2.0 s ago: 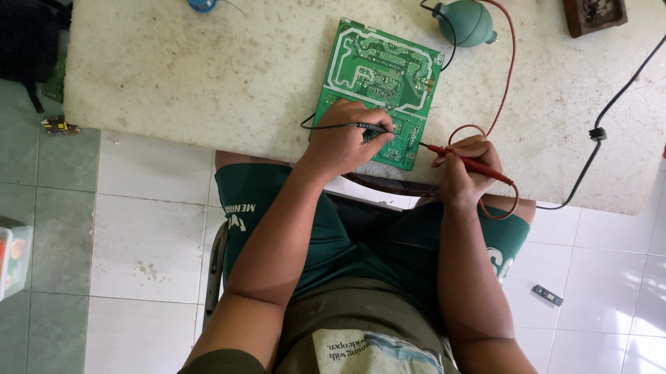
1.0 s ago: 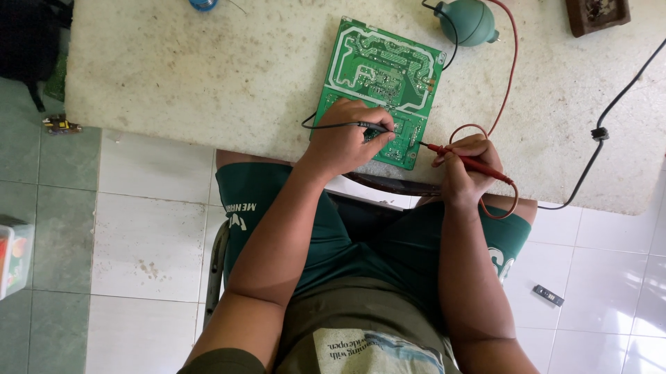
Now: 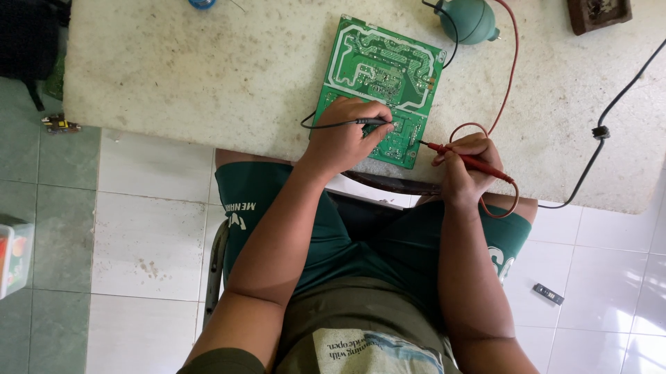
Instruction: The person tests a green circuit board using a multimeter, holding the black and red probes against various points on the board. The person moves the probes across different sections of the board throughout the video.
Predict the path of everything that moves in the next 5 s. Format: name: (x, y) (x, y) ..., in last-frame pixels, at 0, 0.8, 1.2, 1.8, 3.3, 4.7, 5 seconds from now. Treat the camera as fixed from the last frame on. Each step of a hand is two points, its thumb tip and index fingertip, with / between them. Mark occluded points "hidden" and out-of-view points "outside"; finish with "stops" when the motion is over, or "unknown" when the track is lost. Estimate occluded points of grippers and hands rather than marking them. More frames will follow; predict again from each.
red multimeter probe: (469, 162) (473, 160) (450, 154) stops
right hand: (448, 151)/(457, 156) (450, 149)/(461, 154) (427, 147)/(436, 147) (425, 147)/(434, 147) (428, 146)/(434, 146) (432, 145)/(439, 145) (432, 144)/(440, 146)

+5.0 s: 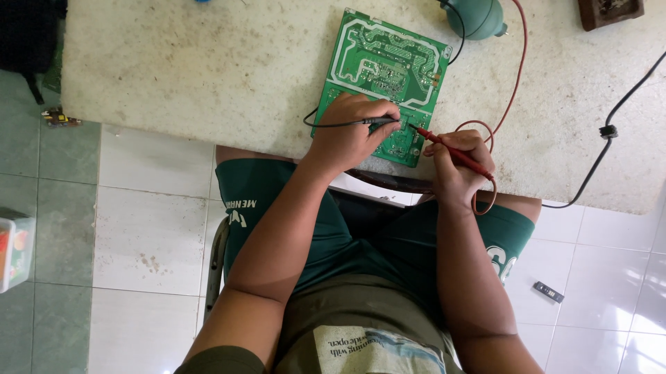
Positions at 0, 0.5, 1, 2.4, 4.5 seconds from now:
black multimeter probe: (379, 121) (379, 121) (382, 126) (366, 125) hidden
red multimeter probe: (456, 153) (454, 152) (454, 152) (475, 151) (479, 148)
left hand: (398, 123)/(398, 120) (398, 123)/(398, 120) (401, 130)/(400, 126) (391, 114)/(391, 110) outside
right hand: (436, 142)/(444, 144) (435, 142)/(443, 144) (434, 143)/(441, 144) (456, 147)/(463, 145) (469, 146)/(469, 141)

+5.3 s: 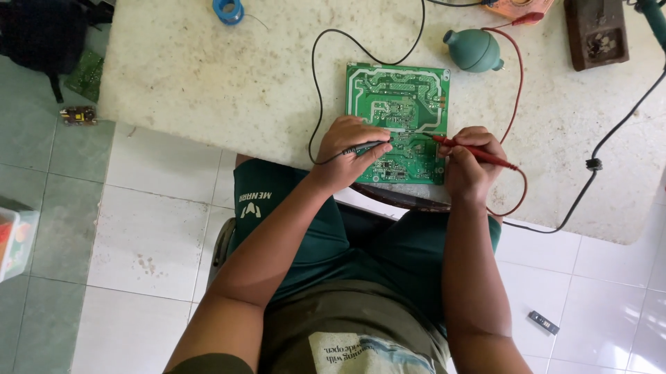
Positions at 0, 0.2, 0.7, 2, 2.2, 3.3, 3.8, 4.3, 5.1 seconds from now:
red multimeter probe: (473, 152) (470, 153) (465, 154) (471, 161) (467, 161) stops
right hand: (452, 148)/(459, 147) (450, 149)/(458, 150) (443, 147)/(454, 149) (456, 155)/(467, 160) (451, 157)/(460, 161) stops

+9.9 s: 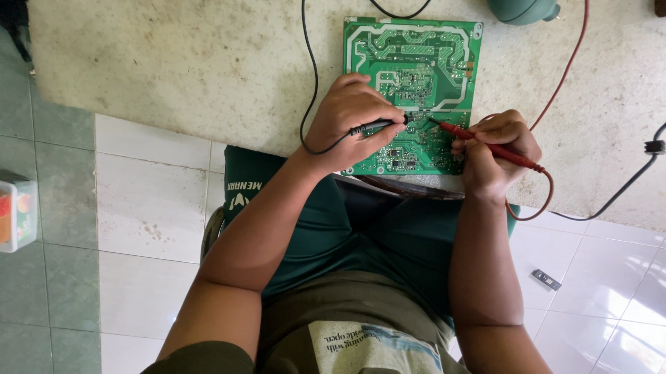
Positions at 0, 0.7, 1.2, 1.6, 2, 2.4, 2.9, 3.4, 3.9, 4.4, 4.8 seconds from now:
right hand: (469, 137)/(482, 147) (470, 136)/(483, 146) (472, 136)/(483, 144) (470, 136)/(484, 145) (471, 136)/(484, 146) (470, 136)/(483, 147) (468, 137)/(483, 147) (480, 142)/(492, 150) stops

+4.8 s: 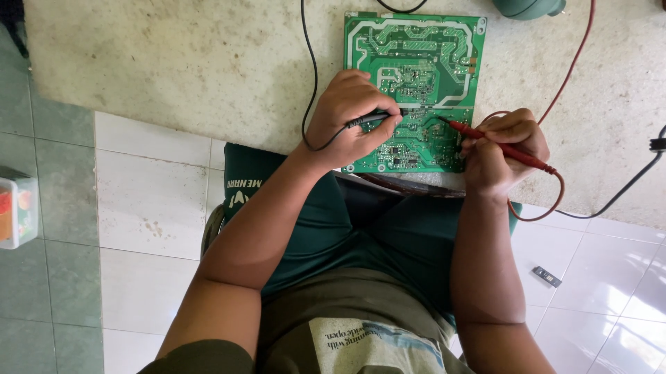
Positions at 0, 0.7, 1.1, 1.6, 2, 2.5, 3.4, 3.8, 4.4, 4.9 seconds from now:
right hand: (483, 142)/(494, 148) (483, 142)/(494, 147) (484, 140)/(494, 147) (483, 142)/(494, 147) (482, 139)/(493, 144) (480, 133)/(487, 140) stops

